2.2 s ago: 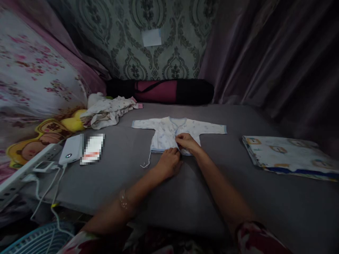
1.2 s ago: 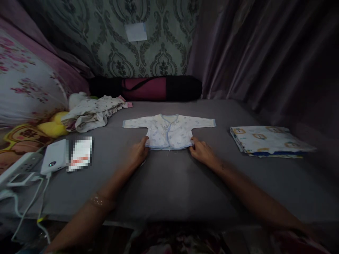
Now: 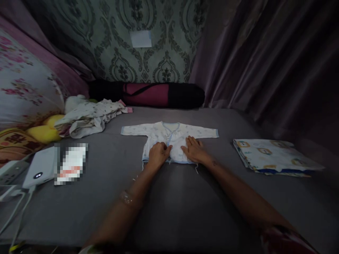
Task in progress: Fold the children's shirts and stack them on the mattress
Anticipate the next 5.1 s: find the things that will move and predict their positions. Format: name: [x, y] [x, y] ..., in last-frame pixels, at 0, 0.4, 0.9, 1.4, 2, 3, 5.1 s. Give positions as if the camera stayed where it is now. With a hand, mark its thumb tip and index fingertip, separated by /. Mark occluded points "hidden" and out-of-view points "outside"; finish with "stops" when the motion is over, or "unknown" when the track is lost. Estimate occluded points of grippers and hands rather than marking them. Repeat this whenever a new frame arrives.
right hand: [182, 145]/[185, 140] [170, 129]/[169, 131] [172, 131]/[172, 131] [177, 135]/[173, 132] [177, 132]/[174, 128] [174, 130]/[172, 128] [166, 123]/[167, 119]

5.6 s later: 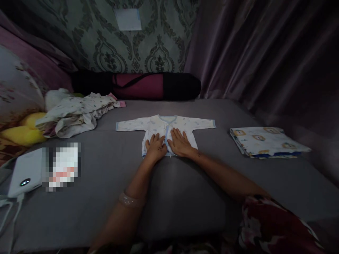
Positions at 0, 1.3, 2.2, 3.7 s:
left hand: [164, 145]/[165, 137] [167, 143]/[164, 136] [177, 132]/[174, 125] [192, 128]/[186, 119]
right hand: [168, 140]/[171, 131] [178, 139]/[180, 131] [180, 129]/[182, 122] [214, 119]/[212, 118]

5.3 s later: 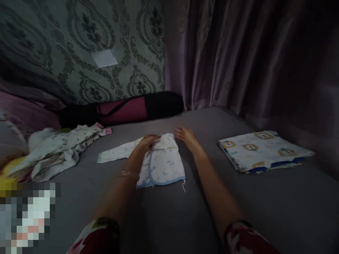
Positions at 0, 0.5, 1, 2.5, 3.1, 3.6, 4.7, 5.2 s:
white baby shirt with blue trim: [157, 160] [156, 160] [157, 160] [152, 159] [152, 159] [153, 160] [150, 162] [154, 160]
left hand: [160, 136]/[160, 135] [155, 140]/[152, 134] [150, 140]/[149, 135] [137, 173]/[140, 164] [130, 171]/[133, 165] [118, 173]/[121, 175] [105, 168]/[108, 165] [126, 174]/[123, 176]
right hand: [182, 127]/[176, 128] [176, 136]/[173, 134] [168, 143]/[169, 136] [157, 143]/[161, 135] [144, 150]/[148, 141] [129, 154]/[134, 145] [171, 139]/[168, 140] [178, 158]/[178, 158]

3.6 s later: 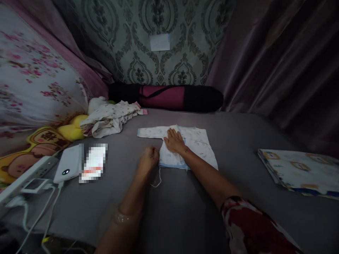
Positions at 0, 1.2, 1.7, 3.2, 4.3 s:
left hand: [155, 150]/[156, 152] [150, 142]/[151, 140] [162, 153]/[158, 154] [169, 152]/[172, 146] [171, 153]/[171, 147]
right hand: [165, 137]/[168, 130] [211, 134]/[206, 135] [211, 154]/[210, 154] [151, 127]/[150, 129] [170, 109]/[171, 116]

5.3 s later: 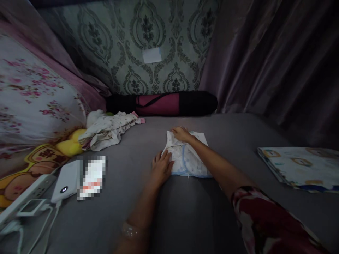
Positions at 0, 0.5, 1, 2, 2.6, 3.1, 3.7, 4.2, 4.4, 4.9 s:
left hand: [172, 161]/[171, 154] [172, 162]/[170, 153] [172, 161]/[168, 153] [172, 160]/[170, 152] [180, 141]/[177, 135] [186, 140]/[183, 134] [181, 137]/[177, 132] [181, 140]/[179, 134] [181, 140]/[179, 135] [182, 139]/[177, 133]
right hand: [173, 131]/[171, 133] [167, 132]/[165, 131] [165, 132]/[165, 132] [176, 141]/[176, 134] [183, 144]/[181, 138] [191, 139]/[192, 133] [190, 138]/[190, 131] [184, 142]/[182, 136] [185, 142]/[182, 136] [190, 139]/[190, 133]

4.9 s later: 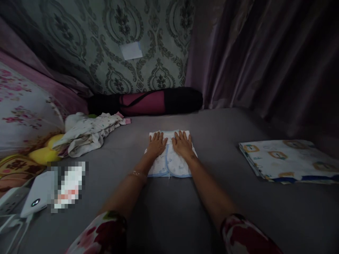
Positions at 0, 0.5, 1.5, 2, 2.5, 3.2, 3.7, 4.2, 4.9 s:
white baby shirt with blue trim: [169, 154] [169, 154] [168, 160] [168, 158] [168, 157] [168, 144] [170, 141] stops
left hand: [166, 139]/[162, 133] [168, 145]/[163, 138] [138, 182]/[147, 171] [142, 177]/[148, 173] [142, 173]/[149, 168] [146, 145]/[151, 143] [150, 137]/[151, 139] [150, 134]/[149, 139] [157, 136]/[156, 132]
right hand: [174, 139]/[176, 132] [172, 144]/[176, 136] [200, 186]/[191, 176] [202, 176]/[193, 174] [197, 175]/[190, 172] [190, 144]/[185, 140] [189, 134]/[188, 134] [189, 132]/[190, 132] [183, 134]/[181, 129]

